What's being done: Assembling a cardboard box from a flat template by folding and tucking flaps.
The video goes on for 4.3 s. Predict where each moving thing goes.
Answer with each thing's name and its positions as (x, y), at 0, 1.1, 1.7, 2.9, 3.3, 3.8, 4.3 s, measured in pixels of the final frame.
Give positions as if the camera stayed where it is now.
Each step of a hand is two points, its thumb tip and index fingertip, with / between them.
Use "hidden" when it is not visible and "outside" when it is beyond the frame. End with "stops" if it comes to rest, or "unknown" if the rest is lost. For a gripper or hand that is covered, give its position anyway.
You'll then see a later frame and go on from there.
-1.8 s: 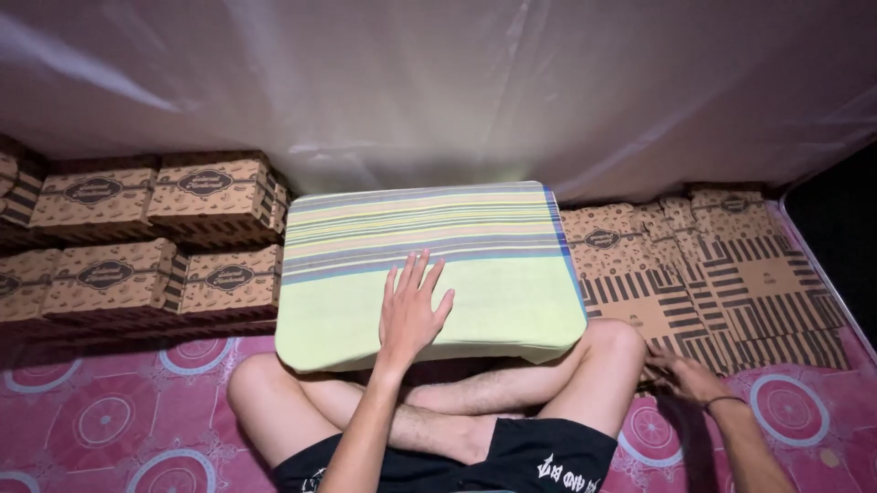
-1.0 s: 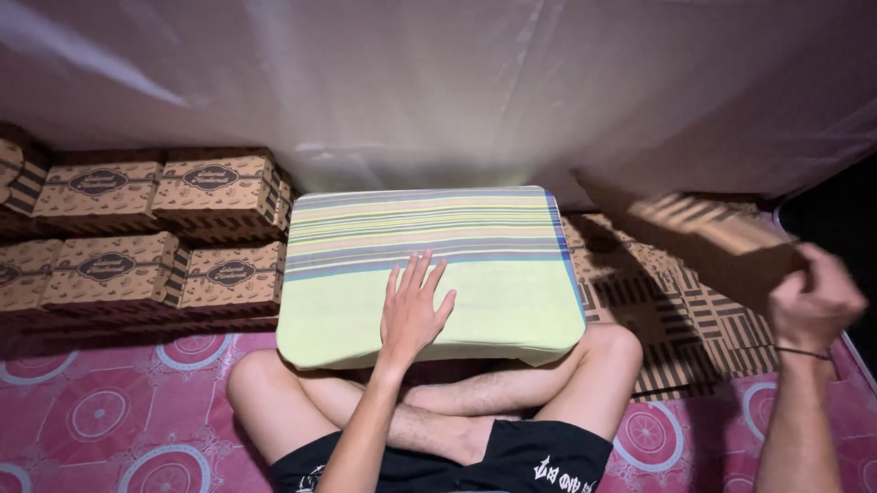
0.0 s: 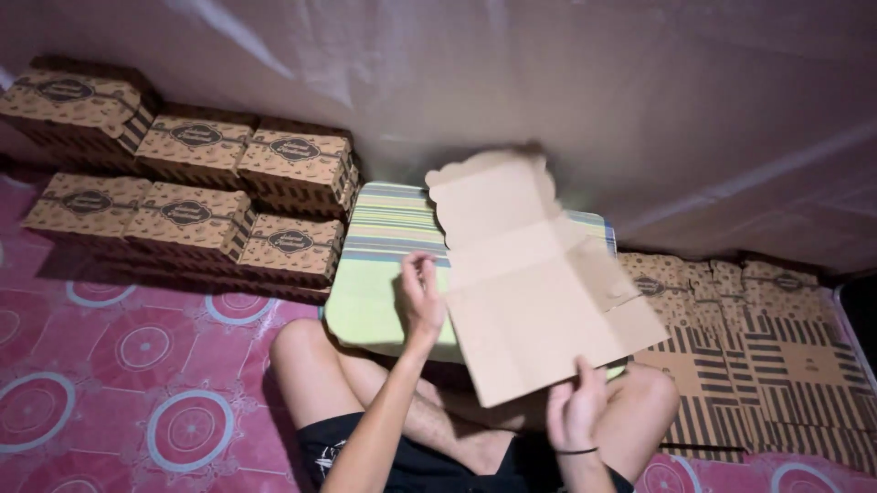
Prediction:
printed brown cardboard box template: (528, 281) (478, 272) (474, 268) (478, 266) stops
left hand: (429, 264)/(433, 257) (456, 341)/(474, 311) (460, 353)/(471, 324) (438, 326)/(447, 327) (423, 329)/(436, 326) (402, 330)/(415, 324) (468, 325)/(473, 329)
right hand: (584, 364)/(581, 361) (499, 368)/(504, 342) (486, 361)/(490, 321) (537, 339)/(519, 337) (530, 344)/(520, 343) (538, 344)/(528, 344) (533, 338)/(524, 336)

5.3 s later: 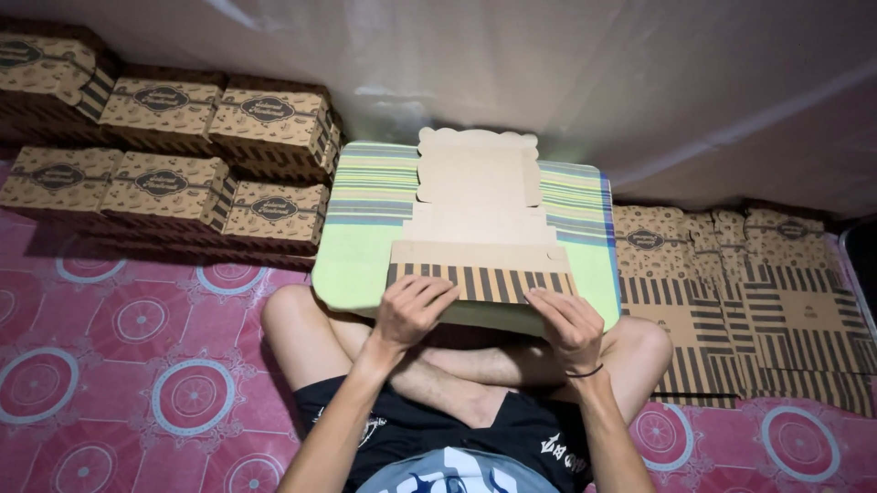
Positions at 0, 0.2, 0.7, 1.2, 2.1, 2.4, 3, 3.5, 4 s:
printed brown cardboard box template: (480, 223) (484, 222) (482, 224) (483, 227) (481, 229) (482, 226) (471, 231) (467, 246) (471, 246)
left hand: (450, 290)/(454, 291) (439, 291)/(450, 290) (482, 294)/(492, 298) (441, 297)/(455, 297) (400, 302)/(416, 293) (437, 315)/(448, 298) (455, 299)/(457, 297) (466, 262)/(454, 260) (472, 249)/(460, 224)
right hand: (541, 302)/(526, 299) (540, 302)/(526, 301) (507, 302)/(497, 299) (539, 304)/(522, 299) (555, 311)/(540, 308) (527, 313)/(517, 301) (526, 306)/(506, 306) (535, 274)/(522, 262) (506, 244)/(498, 229)

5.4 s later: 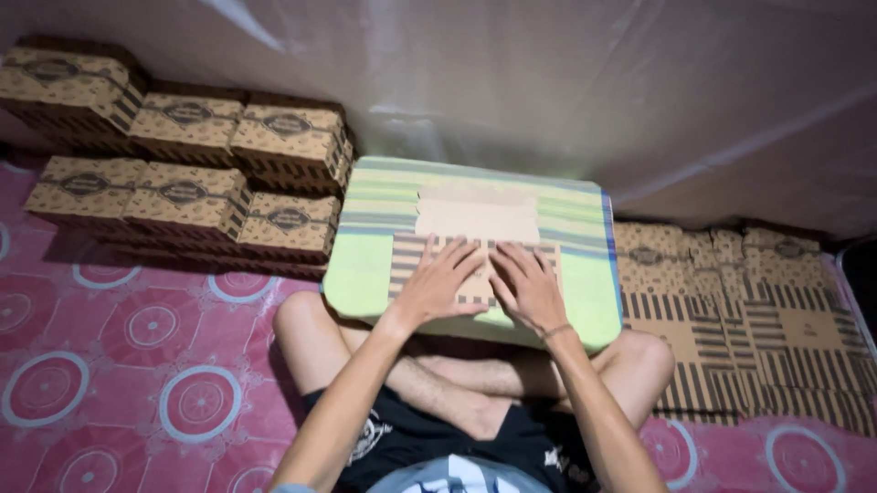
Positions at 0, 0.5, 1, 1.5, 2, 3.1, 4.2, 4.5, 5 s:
left hand: (486, 311)/(484, 257) (488, 284)/(482, 282) (476, 276)/(478, 282) (436, 267)/(440, 268) (403, 265)/(414, 269) (478, 279)/(484, 278) (425, 265)/(430, 273) (416, 265)/(423, 271) (439, 281)/(417, 284)
right hand: (491, 276)/(492, 252) (504, 279)/(493, 282) (519, 279)/(507, 283) (541, 279)/(529, 278) (549, 278)/(527, 279) (513, 274)/(494, 279) (552, 282)/(540, 286) (566, 289)/(551, 291) (534, 321)/(529, 306)

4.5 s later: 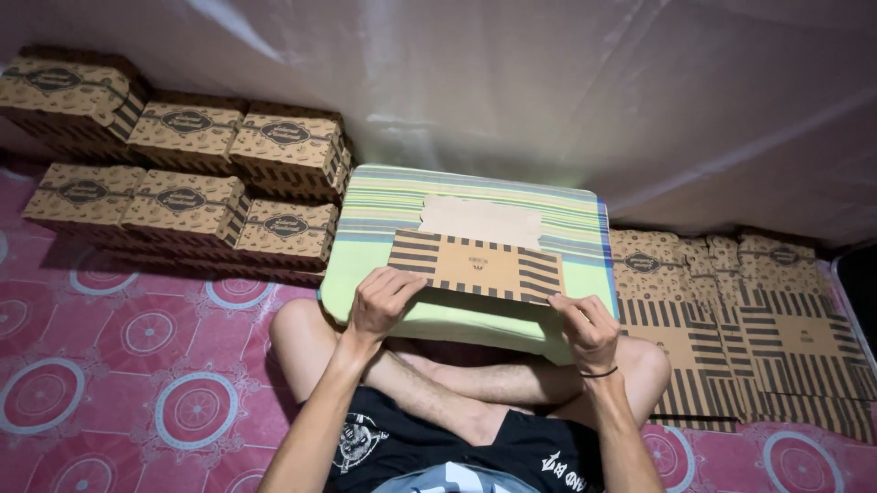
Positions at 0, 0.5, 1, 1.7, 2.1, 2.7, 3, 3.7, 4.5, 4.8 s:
printed brown cardboard box template: (477, 253) (476, 257) (477, 265) (489, 273) (473, 265) (478, 261) (502, 258) (500, 259) (498, 252) (497, 250)
left hand: (417, 276)/(425, 282) (440, 292)/(419, 295) (433, 269)/(424, 235) (444, 260)/(462, 245) (464, 233)/(435, 188) (469, 329)/(487, 313) (468, 321)/(477, 315) (467, 315)/(476, 314) (476, 301)/(477, 307) (436, 293)/(445, 298)
right hand: (567, 299)/(551, 301) (536, 332)/(530, 317) (536, 296)/(546, 282) (550, 314)/(564, 270) (527, 364)/(517, 327) (521, 339)/(524, 333) (514, 337)/(522, 332) (534, 337)/(521, 323) (541, 322)/(519, 313) (551, 318)/(530, 314)

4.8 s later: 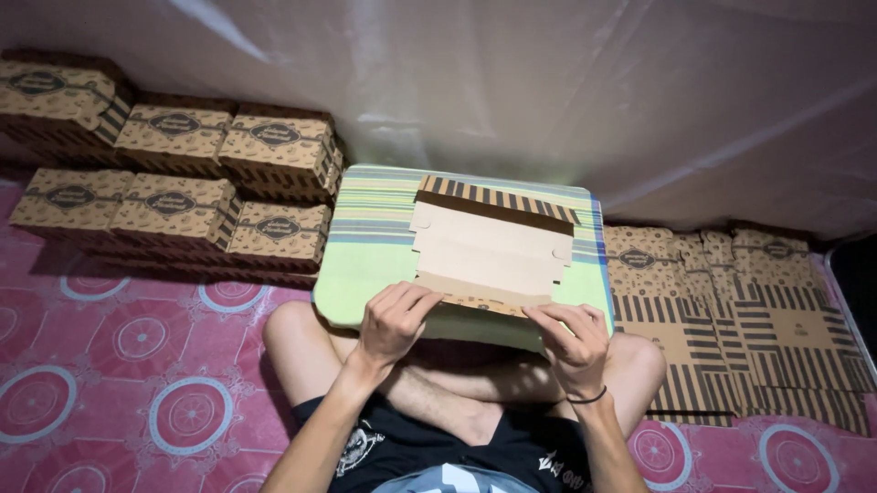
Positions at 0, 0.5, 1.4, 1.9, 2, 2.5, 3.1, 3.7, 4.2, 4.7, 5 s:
printed brown cardboard box template: (491, 248) (483, 255) (477, 253) (476, 257) (476, 260) (473, 252) stops
left hand: (430, 292)/(439, 297) (431, 312)/(435, 315) (460, 304)/(465, 300) (485, 326)/(490, 322) (492, 326)/(490, 327) (477, 288)/(481, 281) (476, 242)/(465, 231) (480, 263)/(476, 241) (479, 282)/(473, 244) (486, 298)/(478, 261) (499, 296)/(494, 282)
right hand: (545, 316)/(524, 312) (547, 318)/(529, 317) (533, 325)/(531, 314) (526, 331)/(507, 325) (526, 337)/(509, 328) (508, 284)/(505, 283) (496, 232)/(503, 235) (482, 267)/(486, 239) (481, 276)/(486, 243) (490, 287)/(487, 280) (520, 287)/(502, 287)

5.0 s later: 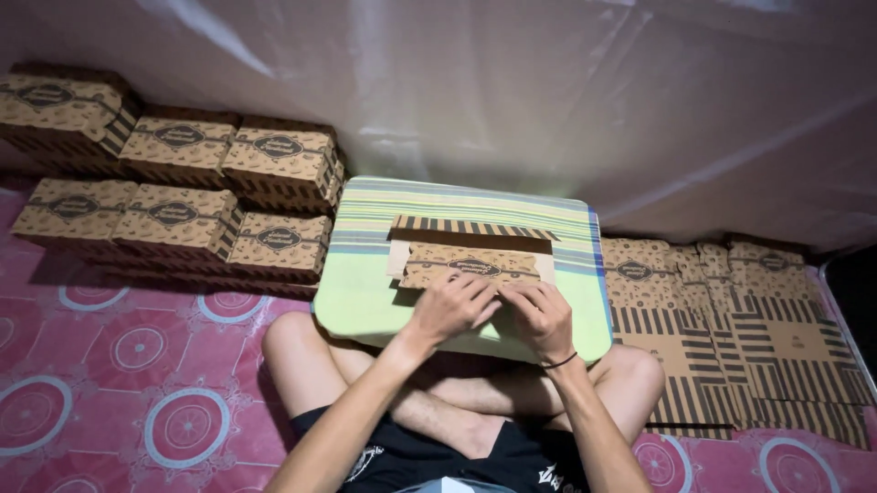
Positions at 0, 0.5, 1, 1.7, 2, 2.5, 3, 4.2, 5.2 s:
left hand: (498, 302)/(493, 289) (490, 285)/(492, 292) (494, 287)/(500, 295) (467, 289)/(467, 289) (457, 283)/(459, 284) (434, 279)/(438, 284) (421, 275)/(428, 282) (471, 295)/(474, 302) (443, 287)/(454, 289)
right hand: (518, 293)/(501, 293) (525, 297)/(511, 294) (523, 298)/(512, 295) (539, 304)/(528, 300) (549, 301)/(537, 297) (552, 297)/(540, 297) (548, 294)/(537, 300) (519, 307)/(507, 305) (537, 306)/(518, 304)

